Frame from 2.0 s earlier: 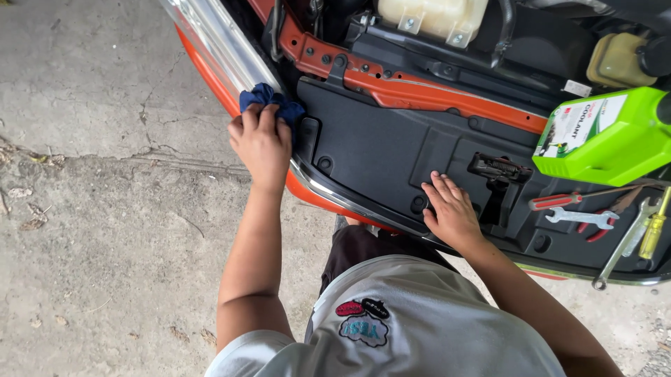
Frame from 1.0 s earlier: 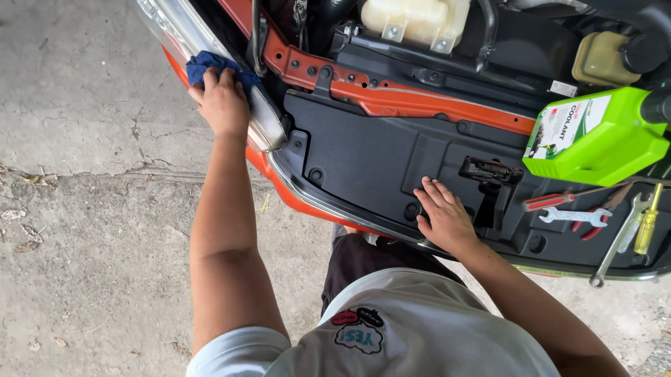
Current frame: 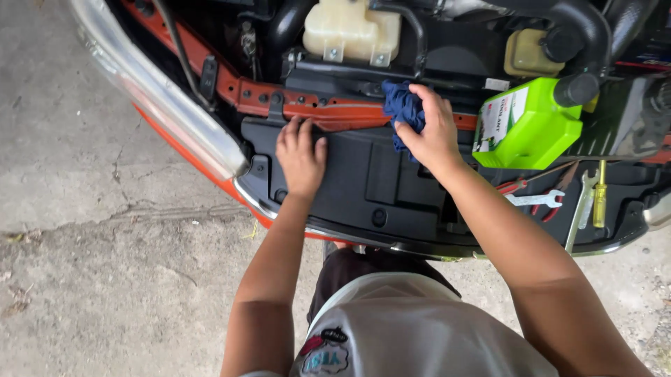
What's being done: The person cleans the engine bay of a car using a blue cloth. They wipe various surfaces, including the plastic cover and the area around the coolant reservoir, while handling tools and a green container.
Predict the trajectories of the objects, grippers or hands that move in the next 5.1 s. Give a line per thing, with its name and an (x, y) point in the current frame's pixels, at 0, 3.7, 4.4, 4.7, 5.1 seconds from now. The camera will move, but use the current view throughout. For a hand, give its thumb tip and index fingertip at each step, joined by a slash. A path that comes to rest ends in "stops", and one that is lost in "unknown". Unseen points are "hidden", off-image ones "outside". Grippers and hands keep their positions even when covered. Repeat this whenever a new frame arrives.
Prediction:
blue cloth: (403, 111) hidden outside (329, 117) (340, 126)
left hand: (326, 143)/(315, 126) (324, 143)/(315, 130) (322, 141)/(309, 125) (297, 145)/(289, 129) (362, 171)/(358, 156)

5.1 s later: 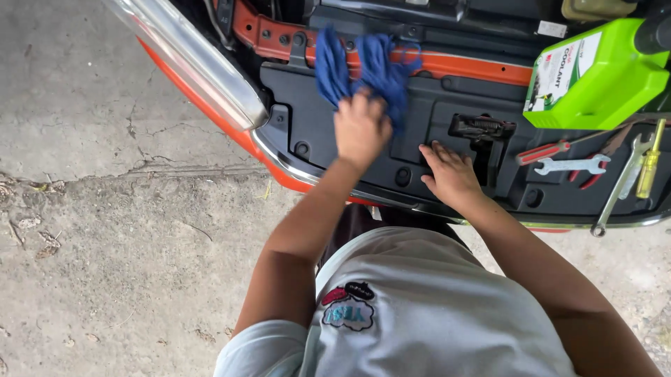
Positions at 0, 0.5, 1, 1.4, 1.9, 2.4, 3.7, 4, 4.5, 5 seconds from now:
blue cloth: (365, 71) (273, 98) (305, 135) (354, 165) (332, 97) (402, 150) (365, 124) (364, 123) (364, 126) (370, 124)
red-handled screwdriver: (565, 146) (565, 146) (565, 146) (565, 146) (565, 146) (565, 146) (565, 146) (560, 143) outside outside
left hand: (386, 124)/(383, 106) (266, 124)/(261, 107) (301, 169)/(300, 153) (365, 201)/(371, 188) (331, 122)/(329, 103) (393, 172)/(400, 155) (366, 156)/(357, 141) stops
right hand: (425, 177)/(422, 147) (426, 177)/(424, 145) (426, 177)/(424, 144) (426, 176)/(423, 144) (465, 201)/(463, 190) (453, 207)/(453, 194) (571, 163)/(563, 140) (554, 156)/(540, 138) outside outside

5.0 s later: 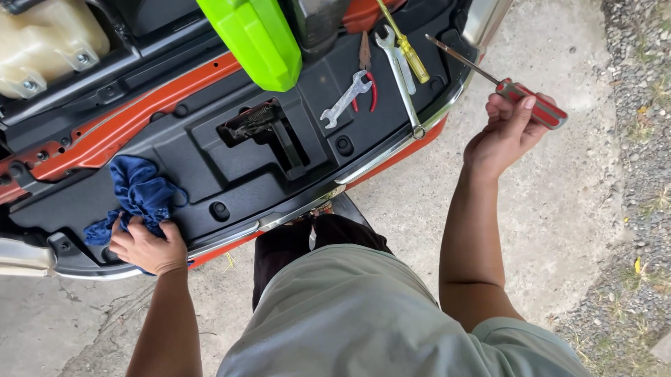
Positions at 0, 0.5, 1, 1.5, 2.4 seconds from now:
blue cloth: (138, 197) (138, 201) (139, 198) (139, 197) (176, 185)
red-handled screwdriver: (505, 87) (360, 114) (364, 100) (320, 87) (325, 79)
left hand: (160, 225)/(139, 220) (162, 227)/(140, 224) (168, 222)/(141, 221) (167, 221)/(141, 220) (197, 215)/(179, 208)
right hand: (529, 102)/(538, 97) (355, 145)/(350, 138) (356, 136)/(341, 119) (307, 101)/(300, 102) (408, 108)/(405, 97)

